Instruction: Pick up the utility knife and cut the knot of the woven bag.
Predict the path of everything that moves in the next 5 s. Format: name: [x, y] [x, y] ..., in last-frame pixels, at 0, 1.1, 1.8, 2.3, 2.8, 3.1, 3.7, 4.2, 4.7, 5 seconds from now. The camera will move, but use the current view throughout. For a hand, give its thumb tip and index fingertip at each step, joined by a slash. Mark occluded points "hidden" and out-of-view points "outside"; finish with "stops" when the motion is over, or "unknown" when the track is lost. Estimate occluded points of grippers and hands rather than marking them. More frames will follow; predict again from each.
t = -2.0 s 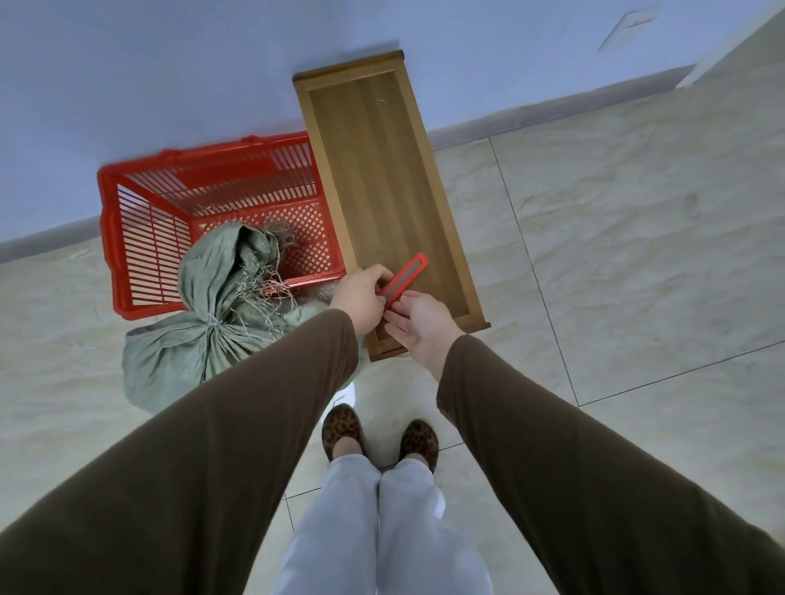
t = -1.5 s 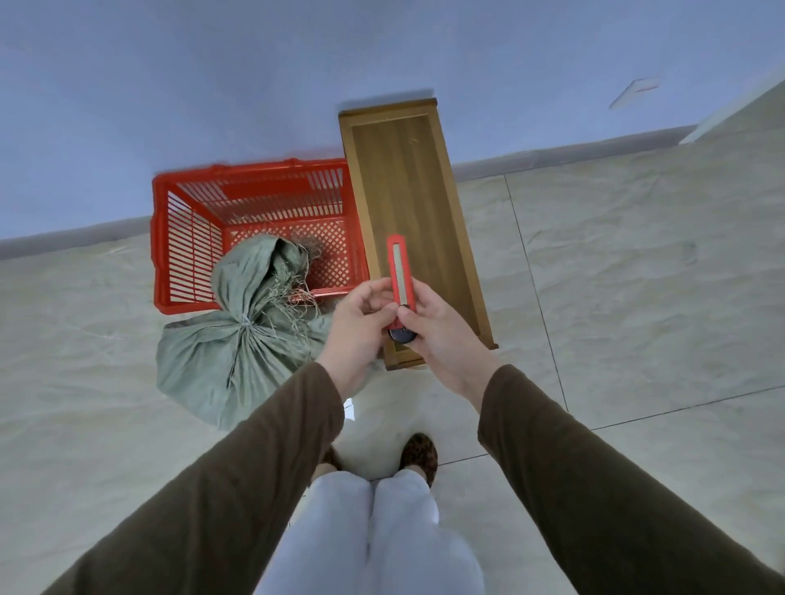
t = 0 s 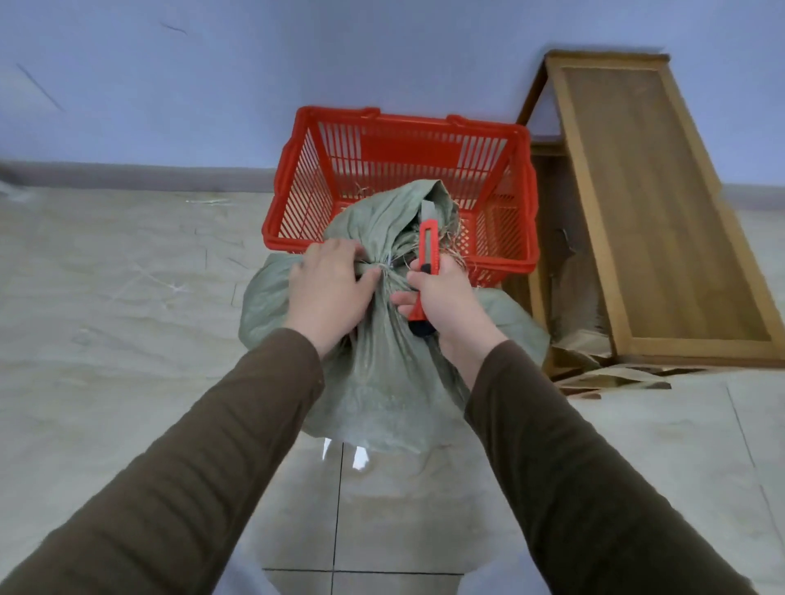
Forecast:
red utility knife: [427, 272] [438, 236] [427, 278] [433, 286] [429, 281] [433, 285] [434, 267] [429, 274] [427, 264] [427, 263]
green woven bag: [383, 331] [391, 339] [388, 332] [390, 332] [388, 334] [388, 336] [389, 338] [394, 342] stops
left hand: [376, 266]/[364, 255] [414, 272]/[409, 212] [400, 256]/[383, 221] [397, 257]/[379, 220] [401, 256]/[380, 218] [401, 256]/[378, 220] [401, 254]/[383, 222] [418, 262]/[410, 222] [411, 248]/[409, 232] [410, 246]/[400, 224]
right hand: [412, 278]/[412, 268] [410, 233]/[421, 227] [413, 287]/[428, 280] [416, 285]/[415, 283] [416, 280]/[414, 280] [419, 283]/[419, 287] [416, 267]/[425, 263] [414, 274]/[412, 277] [417, 269]/[428, 260] [418, 271]/[429, 265]

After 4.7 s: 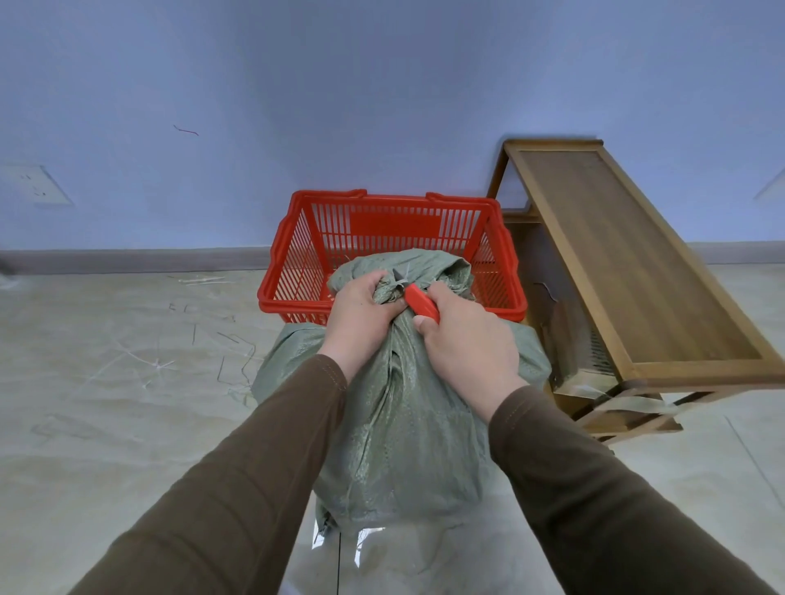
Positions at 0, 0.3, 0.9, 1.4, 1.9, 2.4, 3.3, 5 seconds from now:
red utility knife: [424, 305] [425, 304] [461, 308] [463, 294] [468, 294] [461, 291] [460, 288] [458, 274]
green woven bag: [397, 393] [397, 396] [401, 391] [399, 368] [400, 363] [400, 365] [400, 365] [394, 353]
left hand: [406, 296]/[403, 282] [405, 294]/[394, 276] [417, 285]/[415, 266] [395, 292]/[382, 221] [398, 281]/[359, 223] [409, 291]/[428, 292] [396, 279]/[390, 277] [185, 327]/[172, 323]
right hand: [415, 311]/[425, 302] [417, 312]/[426, 307] [428, 283]/[434, 292] [427, 275]/[434, 267] [432, 264]/[441, 267] [427, 266]/[432, 269] [423, 270]/[433, 272] [420, 242]/[432, 257]

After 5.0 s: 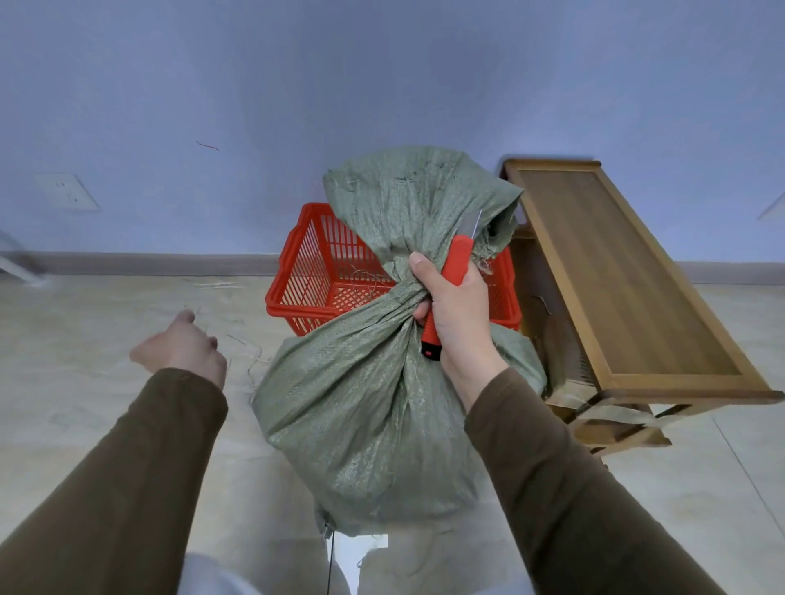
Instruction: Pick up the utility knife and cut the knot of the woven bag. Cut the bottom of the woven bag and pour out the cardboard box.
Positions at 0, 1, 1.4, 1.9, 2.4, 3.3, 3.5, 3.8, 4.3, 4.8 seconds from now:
red utility knife: [449, 285] [528, 216] [707, 292] hidden outside [673, 373] [742, 378] [761, 406] outside [683, 198]
green woven bag: [386, 356] [418, 247] [428, 160] [360, 11] [409, 256] [342, 307] [360, 323] [428, 327] [473, 359] [445, 412]
left hand: [197, 326]/[186, 322] [378, 174]/[373, 130] [367, 131]/[380, 143] outside/[391, 130] [292, 374]/[335, 346] [128, 583]/[166, 364] [47, 518]/[97, 344] [497, 340]/[439, 291] [314, 359]/[478, 227] unknown
right hand: [413, 254]/[426, 268] [510, 249]/[518, 229] [573, 146]/[537, 264] unknown

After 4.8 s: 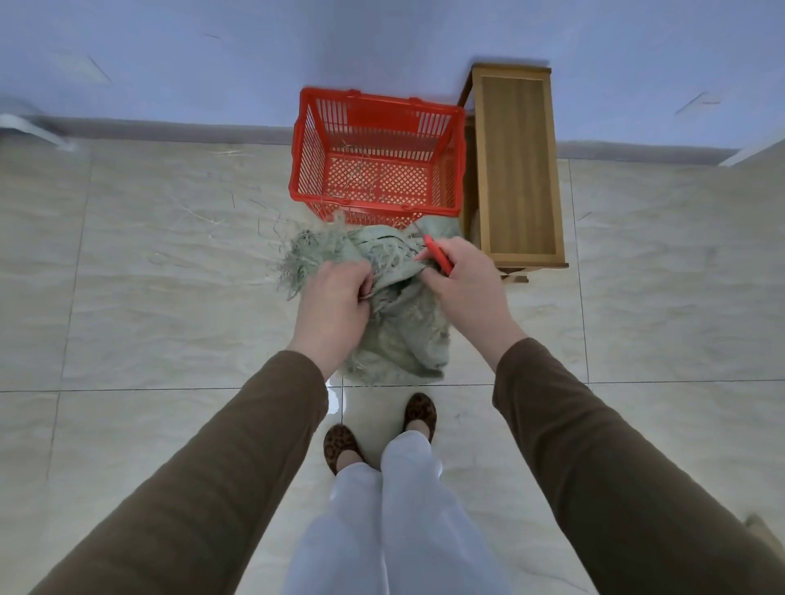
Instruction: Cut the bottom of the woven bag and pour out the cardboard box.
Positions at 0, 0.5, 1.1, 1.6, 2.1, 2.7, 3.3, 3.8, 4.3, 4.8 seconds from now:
red utility knife: [439, 256] [455, 252] [483, 254] [429, 259] [455, 237] [470, 215] [436, 269] [432, 269] [437, 258] [411, 230]
green woven bag: [388, 297] [386, 283] [402, 289] [398, 299] [389, 289] [402, 295] [397, 296] [396, 294] [390, 284] [384, 278]
left hand: [353, 306]/[358, 300] [401, 283]/[401, 268] [393, 279]/[377, 255] [404, 270]/[408, 271] [356, 270]/[356, 270] [399, 257]/[403, 251] [394, 255]/[399, 258] [403, 256]/[411, 257] [381, 251]/[381, 264] [368, 256]/[360, 237]
right hand: [423, 265]/[420, 264] [431, 248]/[426, 261] [439, 246]/[448, 259] [402, 268]/[410, 255] [436, 235]/[449, 264] [443, 215]/[457, 232] [441, 267]/[442, 273] [431, 273]/[426, 268] [433, 262]/[430, 264] [387, 254]/[399, 232]

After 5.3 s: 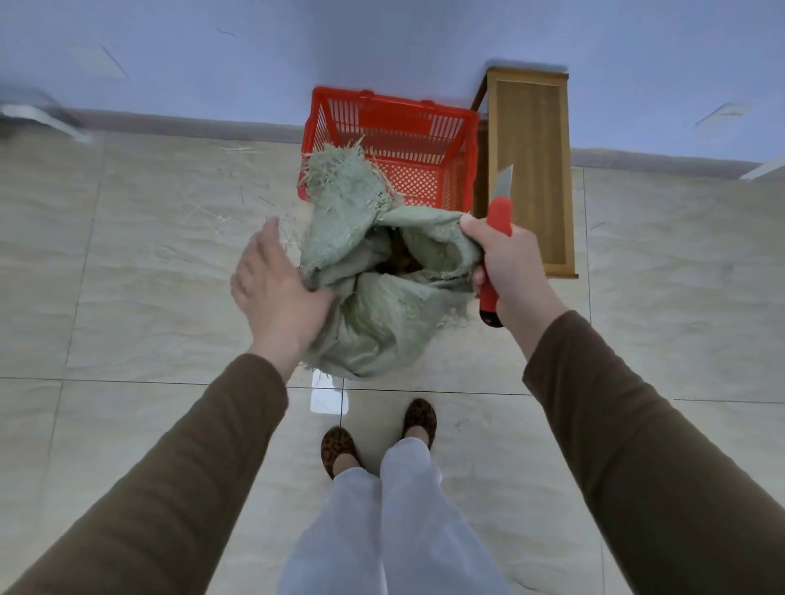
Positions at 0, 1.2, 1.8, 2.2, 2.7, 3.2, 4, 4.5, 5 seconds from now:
red utility knife: [497, 245] [476, 237] [491, 221] [509, 244] [486, 230] [453, 269] [476, 271] [465, 247] [539, 231]
green woven bag: [378, 272] [405, 308] [425, 297] [420, 301] [422, 293] [422, 298] [431, 312] [419, 301] [419, 293]
left hand: [331, 289]/[271, 228] [416, 241]/[379, 231] [425, 243]/[432, 228] [422, 259]/[406, 263] [414, 247]/[408, 251] [412, 255]/[408, 258] [441, 264]/[444, 262] [405, 275]/[426, 248] [297, 276]/[299, 239]
right hand: [463, 220]/[471, 236] [443, 223]/[448, 239] [462, 210]/[468, 231] [474, 220]/[482, 233] [476, 232]/[476, 243] [453, 274]/[458, 283] [469, 270]/[475, 289] [451, 269]/[451, 233] [503, 215]/[516, 223]

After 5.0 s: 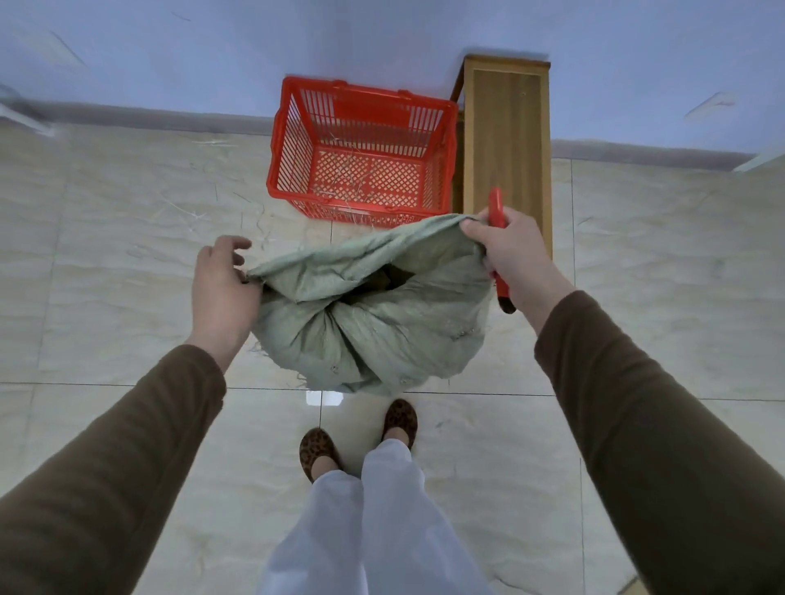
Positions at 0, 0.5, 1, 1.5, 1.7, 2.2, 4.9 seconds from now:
red utility knife: [499, 239] [483, 177] [418, 346] [498, 293] [516, 233] [375, 101] hidden
green woven bag: [374, 304] [372, 281] [355, 285] [343, 284] [331, 285] [350, 302] outside
left hand: [246, 287]/[249, 247] [317, 243]/[332, 254] [286, 191]/[338, 232] [176, 235]/[196, 263] [146, 250]/[153, 281] [384, 241]/[368, 178] outside
right hand: [462, 222]/[475, 231] [451, 164]/[445, 151] [373, 341]/[444, 337] [475, 256]/[470, 273] [492, 242]/[499, 270] [330, 125]/[348, 161] outside

